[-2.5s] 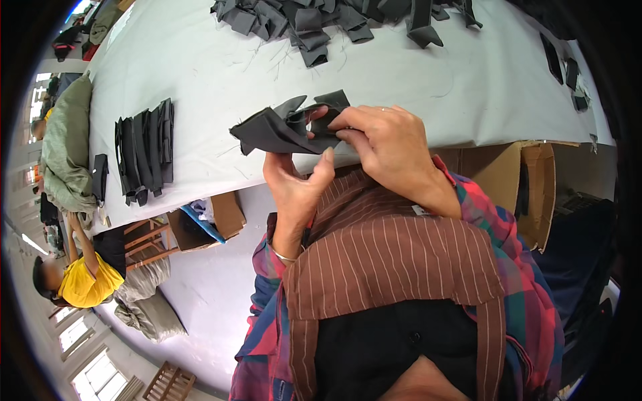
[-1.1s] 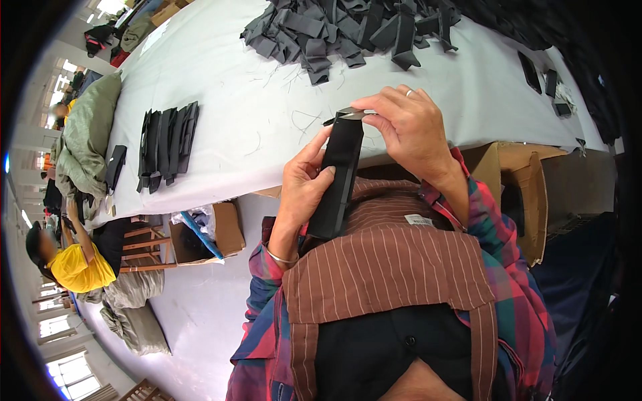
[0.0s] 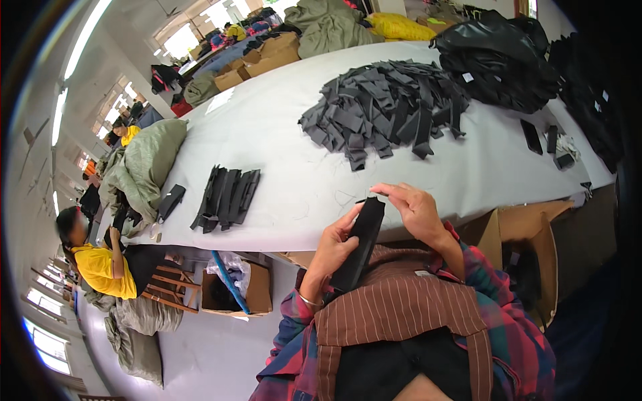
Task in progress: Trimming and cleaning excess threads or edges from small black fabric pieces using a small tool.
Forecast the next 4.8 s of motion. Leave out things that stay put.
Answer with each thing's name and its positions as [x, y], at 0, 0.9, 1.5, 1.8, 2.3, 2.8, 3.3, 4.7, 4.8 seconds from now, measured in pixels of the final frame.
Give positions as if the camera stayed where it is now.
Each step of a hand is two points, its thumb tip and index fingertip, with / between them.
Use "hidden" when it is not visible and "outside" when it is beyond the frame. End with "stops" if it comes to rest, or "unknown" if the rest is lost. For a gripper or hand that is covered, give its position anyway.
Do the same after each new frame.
black fabric strip: [361, 241] [355, 236] [352, 239] [351, 240] [342, 220] [333, 196] [352, 174] [359, 168] [359, 168]
thread snips with green cord: [379, 194] [363, 190] [364, 194] [357, 192] [367, 182] [354, 184] [379, 161] [380, 169] [378, 169]
left hand: [356, 243]/[362, 203] [350, 234]/[342, 194] [348, 238]/[343, 197] [346, 238]/[343, 198] [338, 218]/[345, 190] [328, 191]/[340, 186] [350, 171]/[346, 151] [362, 166]/[358, 147] [362, 166]/[358, 147]
right hand: [391, 198]/[376, 189] [369, 193]/[361, 183] [370, 198]/[363, 189] [366, 195]/[358, 187] [370, 183]/[361, 177] [357, 186]/[347, 179] [379, 166]/[370, 157] [385, 173]/[381, 166] [383, 173]/[379, 164]

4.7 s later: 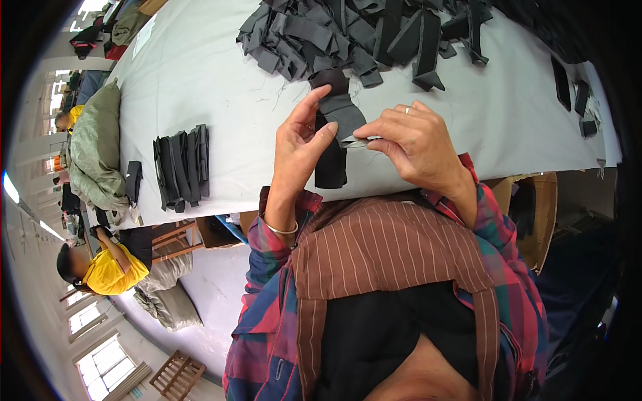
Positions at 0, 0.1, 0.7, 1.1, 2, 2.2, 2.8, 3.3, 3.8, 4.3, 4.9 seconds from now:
black fabric strip: [334, 128] [334, 129] [326, 142] [334, 144] [339, 143] [340, 145] [349, 123] [360, 116] [360, 125] [348, 128] [348, 131]
thread snips with green cord: [366, 140] [363, 141] [371, 123] [374, 125] [372, 128] [373, 125] [399, 79] [399, 77] [379, 87] [376, 126] [378, 125]
left hand: [338, 127]/[329, 90] [338, 127]/[329, 91] [319, 125]/[320, 119] [334, 137]/[319, 120] [337, 138]/[328, 114] [335, 139]/[327, 114] [342, 153]/[326, 113] [362, 128]/[355, 109] [348, 116]/[340, 142] [335, 114]/[330, 144] [337, 116]/[331, 147]
right hand: [373, 144]/[367, 136] [371, 145]/[364, 135] [374, 127]/[365, 119] [378, 126]/[371, 120] [375, 131]/[370, 123] [373, 127]/[369, 119] [366, 92]/[370, 92] [367, 83]/[374, 88] [354, 96]/[357, 95] [376, 130]/[369, 113] [377, 137]/[351, 136]

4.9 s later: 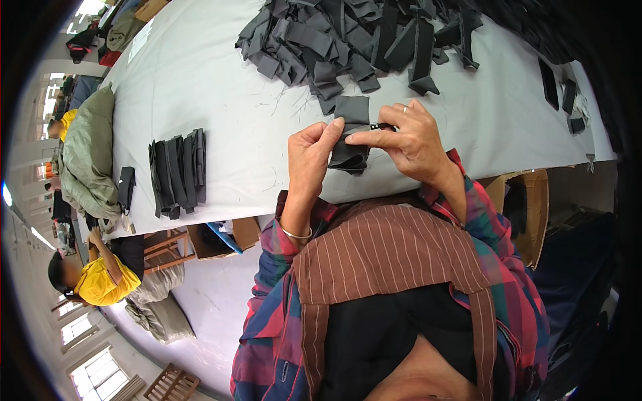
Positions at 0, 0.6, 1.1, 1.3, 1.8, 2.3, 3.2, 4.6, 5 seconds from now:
black fabric strip: [350, 133] [350, 135] [345, 143] [348, 153] [350, 159] [353, 169] [338, 168] [316, 125] [320, 127]
thread snips with green cord: [379, 127] [415, 94] [368, 150] [373, 140] [371, 131] [369, 143] [376, 139] [361, 144] [359, 149]
left hand: [339, 118]/[333, 149] [339, 128]/[333, 141] [332, 128]/[338, 136] [330, 124]/[342, 134] [343, 136]/[346, 139] [349, 154]/[348, 154] [334, 146]/[336, 147] [326, 147]/[310, 148] [330, 149]/[315, 147]
right hand: [378, 139]/[354, 137] [408, 96]/[406, 71] [370, 145]/[355, 139] [368, 141]/[359, 133] [373, 134]/[366, 120] [374, 141]/[368, 135] [387, 136]/[375, 130] [361, 150]/[355, 137] [352, 159]/[354, 144]

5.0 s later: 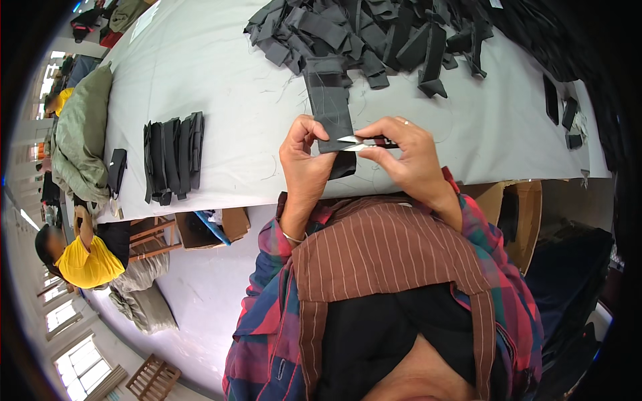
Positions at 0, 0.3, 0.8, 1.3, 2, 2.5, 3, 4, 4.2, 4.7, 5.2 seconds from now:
black fabric strip: [330, 117] [334, 121] [325, 124] [327, 116] [326, 115] [340, 124] [337, 123] [327, 120] [331, 123] [344, 129] [342, 128]
thread snips with green cord: [369, 142] [360, 146] [365, 162] [361, 147] [371, 115] [364, 116] [360, 123] [357, 129] [362, 119] stops
left hand: [338, 141]/[323, 137] [341, 142]/[325, 139] [322, 132]/[307, 126] [330, 132]/[329, 119] [331, 137]/[325, 125] [344, 146]/[338, 134] [342, 145]/[338, 136] [335, 149]/[327, 140] [338, 149]/[329, 141] [350, 150]/[343, 140] [347, 150]/[341, 137]
right hand: [361, 152]/[365, 138] [357, 150]/[365, 139] [358, 158]/[356, 154] [355, 151]/[352, 137] [363, 122]/[366, 111] [362, 116]/[362, 105] [355, 130]/[357, 118] [352, 133]/[355, 124] [358, 124]/[363, 115] [357, 126]/[361, 118] [360, 122]/[350, 105]

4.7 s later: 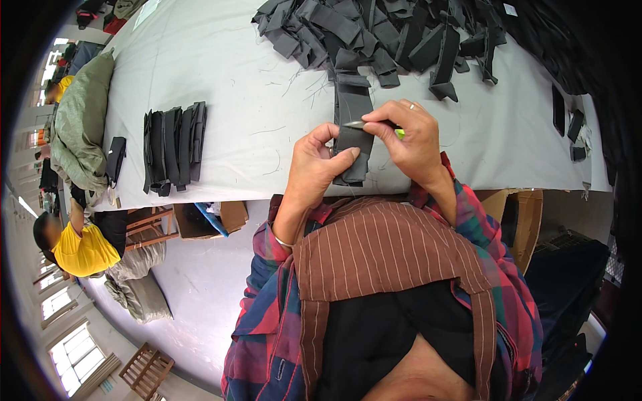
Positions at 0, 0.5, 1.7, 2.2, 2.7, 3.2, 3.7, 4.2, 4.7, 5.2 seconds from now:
black fabric strip: [352, 128] [352, 127] [365, 122] [341, 125] [341, 124] [349, 123] stops
thread snips with green cord: [371, 124] [370, 119] [390, 109] [380, 122] [368, 122] [387, 143] [378, 142] [377, 144] [375, 145] [370, 143]
left hand: [357, 151]/[350, 139] [355, 150]/[349, 137] [376, 158]/[380, 139] [362, 128]/[347, 98] [352, 127]/[348, 117] [351, 133]/[350, 120] [357, 136]/[352, 120] [357, 137]/[352, 122] [350, 138]/[351, 120] [351, 140]/[352, 122]
right hand: [367, 126]/[371, 118] [370, 123]/[361, 105] [387, 121]/[386, 77] [372, 126]/[358, 85] [364, 124]/[355, 96] [382, 145]/[382, 136] [377, 145]/[381, 141] stops

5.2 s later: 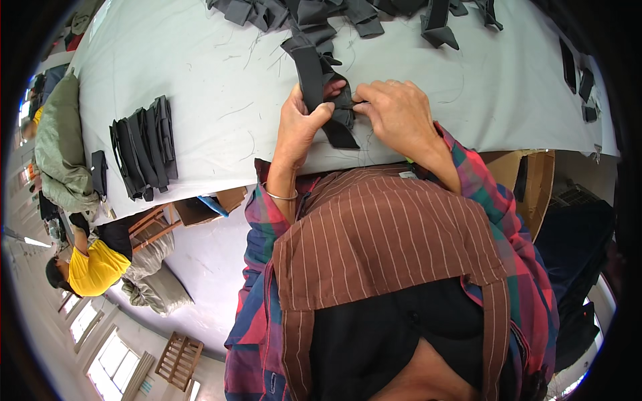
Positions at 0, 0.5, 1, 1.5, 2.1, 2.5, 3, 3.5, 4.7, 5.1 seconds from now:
black fabric strip: [320, 92] [320, 93] [318, 91] [306, 95] [216, 127] [190, 159] [138, 137] [136, 154] stops
thread snips with green cord: [356, 104] [353, 104] [350, 107] [367, 87] [341, 90] [321, 146] [380, 109] [397, 95] [467, 72] [414, 127]
black fabric strip: [437, 16] [437, 16] [437, 16] [437, 16] [437, 16] [437, 16] [437, 16] [437, 16] [465, 14] [406, 50]
left hand: [332, 104]/[331, 82] [331, 105]/[332, 81] [331, 107]/[331, 82] [315, 107]/[315, 83] [216, 137]/[208, 109] [195, 164]/[170, 151] [161, 140]/[135, 138] outside/[315, 398] [393, 51]/[395, 47] [402, 22]/[398, 25]
right hand: [361, 108]/[365, 102] [354, 104]/[353, 100] [355, 106]/[353, 102] [365, 92]/[362, 83] [338, 98]/[332, 88] [314, 161]/[312, 168] [369, 118]/[361, 122] [384, 99]/[372, 103] [450, 69]/[459, 56] [409, 129]/[416, 123]

